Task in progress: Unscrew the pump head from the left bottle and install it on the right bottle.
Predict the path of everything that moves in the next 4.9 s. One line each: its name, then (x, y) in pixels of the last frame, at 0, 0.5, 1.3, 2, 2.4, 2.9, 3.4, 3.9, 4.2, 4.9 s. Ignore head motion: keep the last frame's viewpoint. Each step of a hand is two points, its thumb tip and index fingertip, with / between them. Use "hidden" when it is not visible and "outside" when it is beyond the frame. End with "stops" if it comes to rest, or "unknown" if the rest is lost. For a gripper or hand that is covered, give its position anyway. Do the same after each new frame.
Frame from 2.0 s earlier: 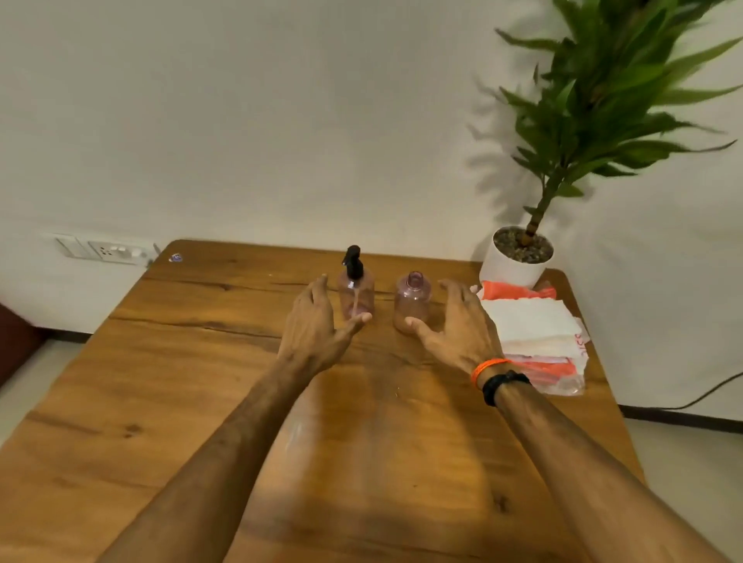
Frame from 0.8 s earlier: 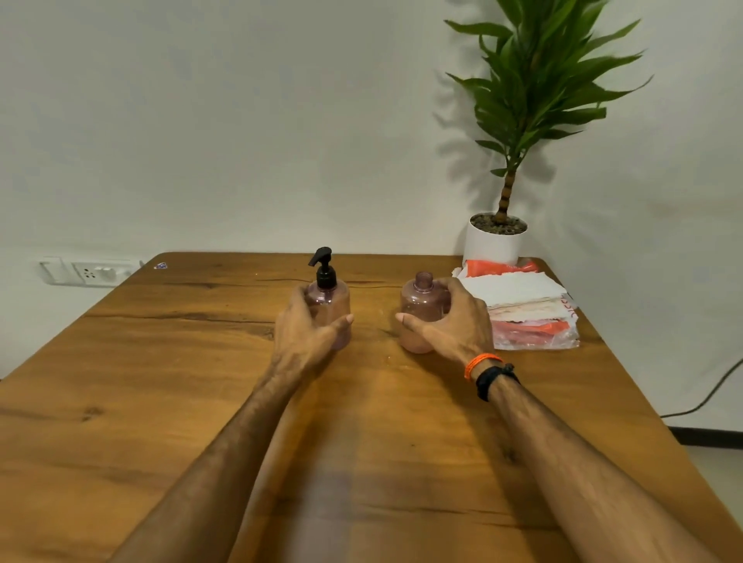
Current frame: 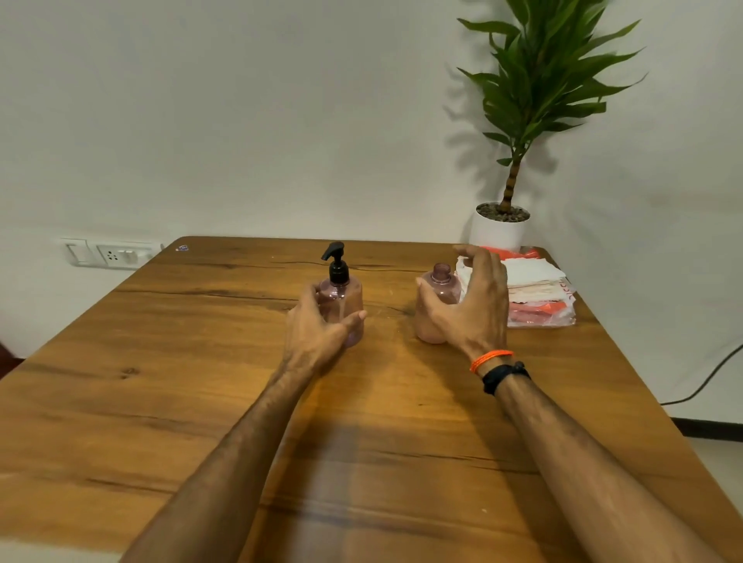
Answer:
left hand: (365, 312)/(328, 285) (365, 319)/(333, 292) (350, 342)/(332, 297) stops
right hand: (419, 280)/(456, 250) (327, 272)/(349, 250) (312, 276)/(333, 257) (321, 273)/(325, 256) (318, 272)/(327, 256) (320, 272)/(325, 247) (322, 269)/(326, 246) (322, 270)/(326, 248) (325, 271)/(329, 247) (315, 268)/(330, 244)

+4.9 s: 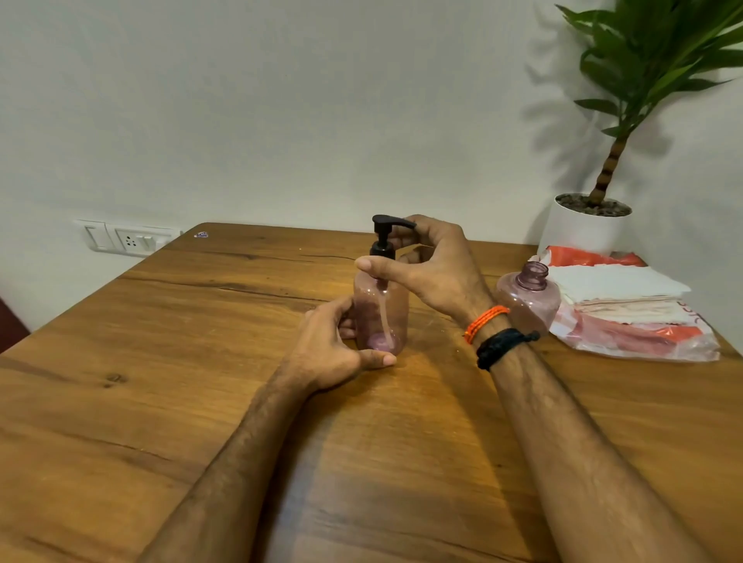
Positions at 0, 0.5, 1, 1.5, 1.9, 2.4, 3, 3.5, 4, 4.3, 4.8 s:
black pump head with dip tube: (383, 239) (383, 238) (381, 237) (380, 238) (381, 239) (383, 239) (382, 238) (383, 239) (381, 240) (381, 240) (388, 213)
right hand: (358, 259)/(378, 228) (360, 262)/(377, 242) (366, 263)/(376, 243) (370, 263)/(377, 240) (364, 262)/(377, 239) (370, 261)/(376, 238) (360, 259)/(375, 233) (359, 260)/(379, 236) (361, 263)/(379, 240) (364, 268)/(379, 241) (372, 242)/(387, 217)

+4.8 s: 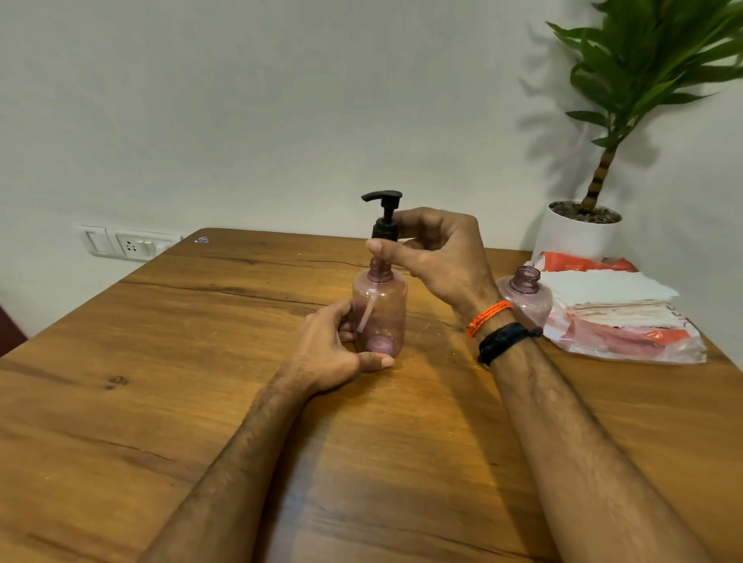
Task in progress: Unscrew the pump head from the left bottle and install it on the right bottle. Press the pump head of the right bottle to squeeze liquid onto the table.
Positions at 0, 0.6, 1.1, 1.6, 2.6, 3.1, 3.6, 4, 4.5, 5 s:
black pump head with dip tube: (387, 219) (465, 102) (598, 95) (598, 133) (529, 250) (531, 256) stops
pink plastic bottle with liquid: (525, 301) (525, 301) (525, 301) (514, 318) stops
left hand: (392, 360)/(376, 309) (404, 366)/(356, 295) (554, 332)/(484, 261) (554, 348)/(487, 294) (552, 348)/(496, 304) (554, 348)/(501, 305) (550, 362)/(498, 300) stops
right hand: (371, 247)/(385, 223) (438, 120)/(457, 97) (574, 113)/(590, 95) (577, 151)/(591, 130) (517, 277)/(524, 256) (522, 281)/(522, 258) (528, 285)/(520, 253) (517, 286)/(517, 259) (517, 286)/(518, 251) (513, 287)/(524, 258)

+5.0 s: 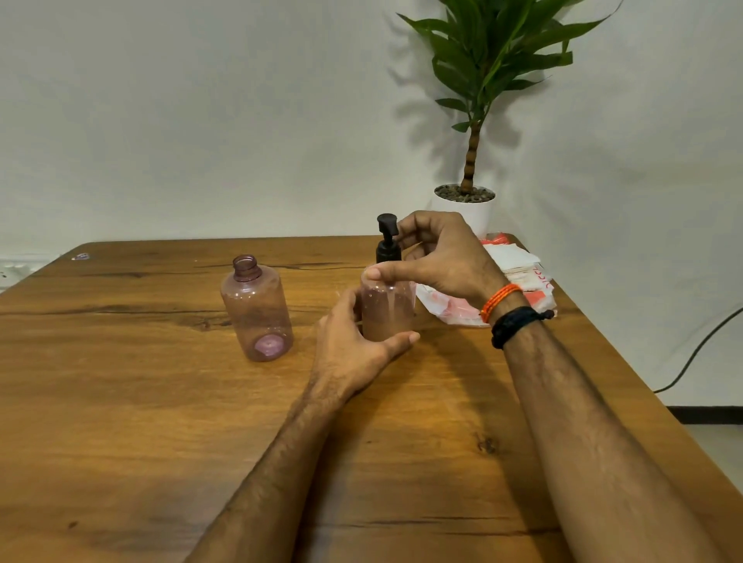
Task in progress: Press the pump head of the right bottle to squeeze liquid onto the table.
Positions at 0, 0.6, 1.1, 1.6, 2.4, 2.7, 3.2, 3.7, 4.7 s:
pink plastic bottle with liquid: (388, 304) (388, 303) (388, 303) (387, 304) (388, 304) (387, 303) (387, 304) (385, 305) (389, 320)
left hand: (419, 334)/(376, 289) (419, 335)/(377, 292) (420, 335)/(377, 289) (419, 335)/(377, 290) (419, 335)/(380, 292) (421, 330)/(377, 289) (419, 334)/(378, 287) (415, 333)/(379, 295) (383, 356)/(373, 303)
right hand: (372, 271)/(387, 242) (377, 267)/(379, 243) (376, 267)/(381, 241) (374, 271)/(387, 243) (387, 271)/(381, 246) (375, 272)/(387, 244) (380, 272)/(381, 248) (367, 262)/(384, 238) (382, 320)/(386, 210)

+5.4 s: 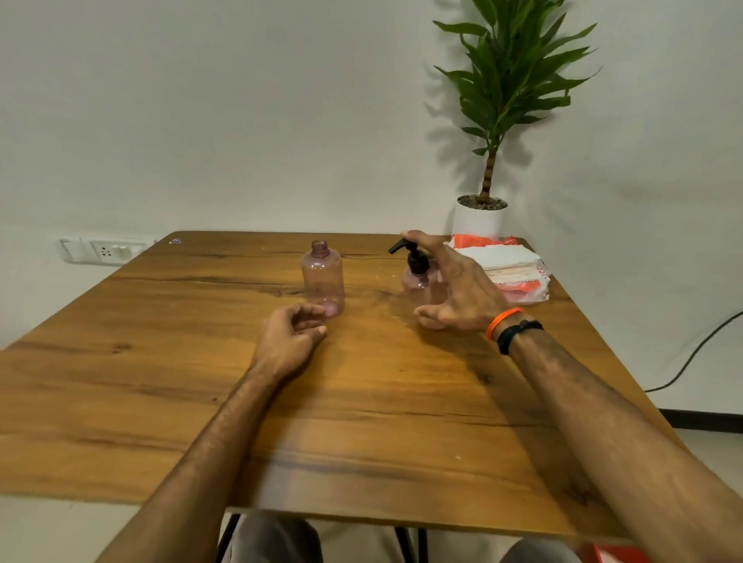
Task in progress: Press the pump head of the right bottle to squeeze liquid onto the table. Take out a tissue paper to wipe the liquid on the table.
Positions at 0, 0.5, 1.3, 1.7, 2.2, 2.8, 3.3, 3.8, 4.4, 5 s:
black pump head with dip tube: (414, 257) (401, 272) (390, 282) (388, 285) (390, 285) (424, 253) (415, 244) (403, 232) stops
pink plastic bottle with liquid: (427, 295) (421, 301) (412, 307) (409, 308) (409, 309) (419, 303) (411, 292) (401, 277) (407, 265) (407, 265)
left hand: (323, 331)/(324, 313) (289, 341)/(287, 327) (288, 341)/(285, 327) (286, 339)/(285, 327) (286, 340)/(286, 328) (286, 340)/(286, 330) (285, 340)/(285, 328) (286, 341)/(286, 331) (413, 312)/(411, 297) (472, 263)/(469, 253)
right hand: (413, 313)/(406, 228) (418, 316)/(388, 244) (402, 308)/(376, 257) (403, 316)/(374, 257) (403, 320)/(376, 256) (393, 313)/(443, 228) (392, 310)/(430, 273) (380, 295)/(418, 266) (465, 287)/(476, 273) (513, 264)/(517, 254)

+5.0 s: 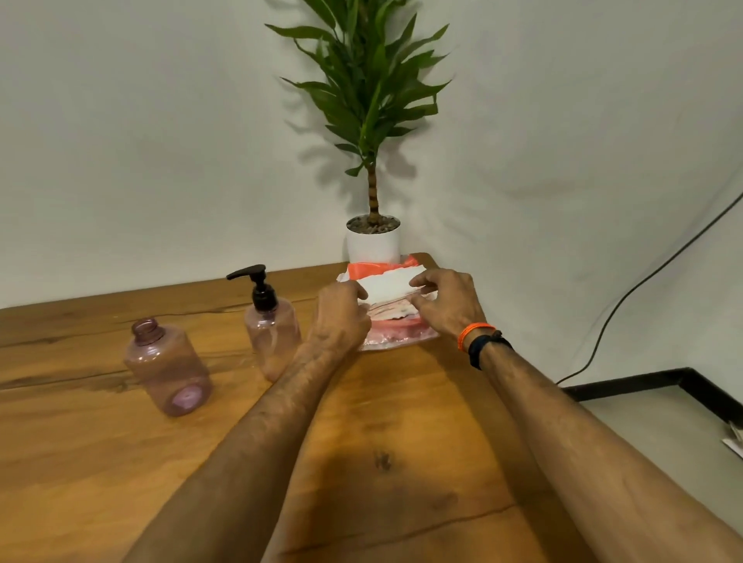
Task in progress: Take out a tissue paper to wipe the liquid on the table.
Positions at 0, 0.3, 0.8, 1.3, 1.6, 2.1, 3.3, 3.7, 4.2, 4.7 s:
white tissue sheet: (389, 283) (391, 283) (389, 283) (390, 283) (390, 278) (384, 274) (283, 428) (221, 429) (179, 466) (173, 476)
left hand: (364, 302)/(361, 289) (365, 299)/(359, 286) (358, 301)/(356, 293) (355, 302)/(354, 293) (359, 294)/(355, 291) (365, 265)/(363, 263) (266, 417)/(253, 405) (188, 438)/(179, 425) (96, 504)/(94, 483) (87, 503)/(94, 484)
right hand: (410, 296)/(413, 282) (406, 294)/(403, 284) (402, 294)/(403, 290) (397, 296)/(402, 292) (394, 292)/(402, 287) (393, 256)/(392, 286) (278, 426)/(282, 399) (222, 439)/(230, 412) (220, 466)/(218, 454) (207, 478)/(178, 466)

